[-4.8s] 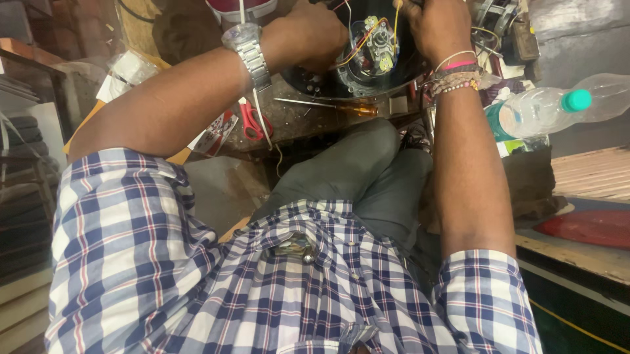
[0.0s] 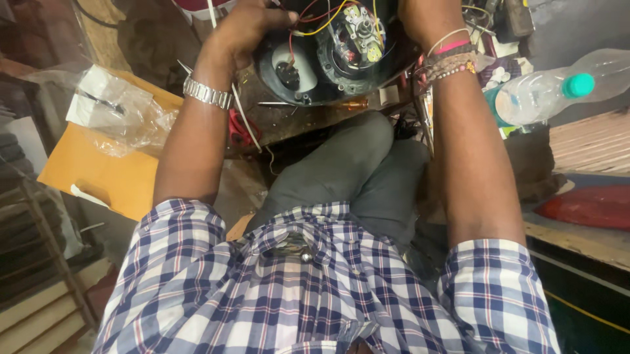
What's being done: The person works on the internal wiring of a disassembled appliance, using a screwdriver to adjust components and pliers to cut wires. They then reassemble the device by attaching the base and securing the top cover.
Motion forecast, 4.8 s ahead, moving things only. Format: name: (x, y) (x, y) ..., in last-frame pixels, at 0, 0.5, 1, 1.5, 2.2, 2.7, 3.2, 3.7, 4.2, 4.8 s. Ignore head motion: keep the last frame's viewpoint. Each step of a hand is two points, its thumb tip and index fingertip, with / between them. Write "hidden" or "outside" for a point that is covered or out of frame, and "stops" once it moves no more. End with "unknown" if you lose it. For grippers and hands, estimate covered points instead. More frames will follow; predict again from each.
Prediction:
black appliance housing with motor and wires: (330, 49) (326, 46) (332, 41) (337, 36) (343, 36) stops
left hand: (292, 19)/(293, 12) (291, 13)/(290, 14) (271, 20)/(291, 20) (287, 36)/(305, 39) (284, 41)/(304, 49) (287, 23)/(301, 19) (297, 9)/(308, 10) (280, 24)/(294, 22) (276, 28)/(293, 28) (279, 31)/(296, 35)

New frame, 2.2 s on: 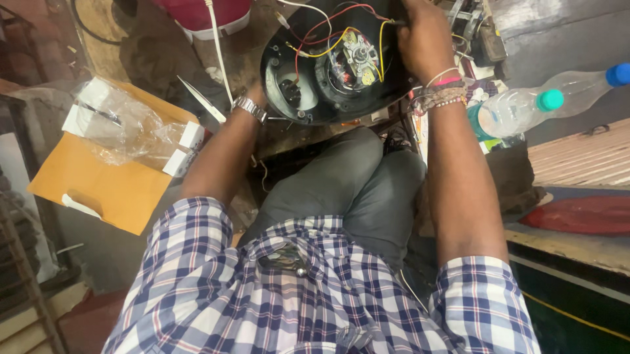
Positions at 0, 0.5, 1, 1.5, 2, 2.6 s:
left hand: (280, 64)/(299, 72) (284, 47)/(296, 44) (293, 35)/(303, 36) (277, 48)/(290, 46) (273, 51)/(288, 52) (276, 55)/(291, 59)

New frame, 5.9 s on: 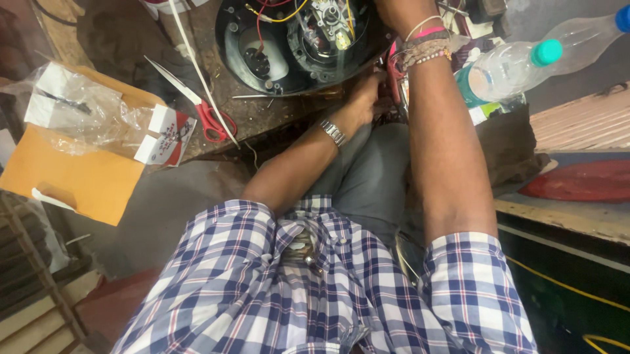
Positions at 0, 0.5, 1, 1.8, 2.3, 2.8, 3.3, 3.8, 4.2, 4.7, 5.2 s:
black appliance housing with motor and wires: hidden hidden (300, 39) (302, 39) (307, 36) (312, 33) (311, 30) (314, 30) (313, 29) (312, 30) (320, 17)
red-handled pliers: hidden hidden hidden (375, 88) (371, 81) (270, 141) (263, 103) (254, 98) (254, 100) (261, 97) (255, 81)
left hand: (390, 72)/(388, 77) (395, 70)/(388, 61) (385, 63)/(387, 61) (378, 70)/(389, 71) (382, 88)/(377, 65) (263, 171)/(278, 135) (252, 130)/(266, 90) (238, 116)/(251, 78) (233, 119)/(254, 79) (251, 104)/(265, 74) (262, 91)/(246, 85)

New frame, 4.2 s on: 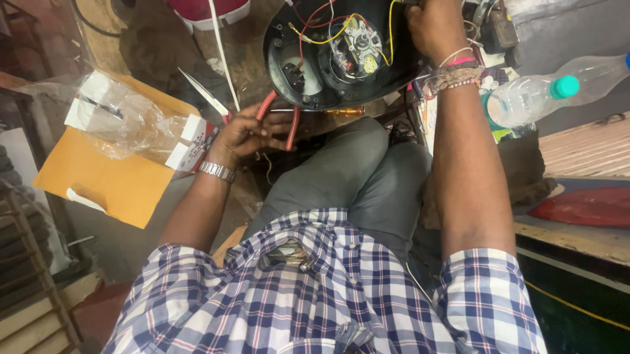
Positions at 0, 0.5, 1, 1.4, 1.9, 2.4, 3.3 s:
black appliance housing with motor and wires: (344, 52) (343, 53) (354, 42) (351, 44) (354, 47) (359, 49) (354, 54)
red-handled pliers: (282, 115) (287, 112) (282, 97) (269, 88) (268, 45) (274, 41) hidden
left hand: (261, 132)/(283, 95) (277, 118)/(292, 90) (288, 107)/(273, 99) (264, 95)/(252, 96) (260, 57)/(260, 35) (266, 49)/(266, 34) (269, 58)/(266, 53)
right hand: (413, 10)/(418, 6) (414, 12)/(420, 6) (428, 11)/outside (424, 6)/outside (425, 11)/outside (428, 11)/(434, 3) (466, 42)/(478, 34)

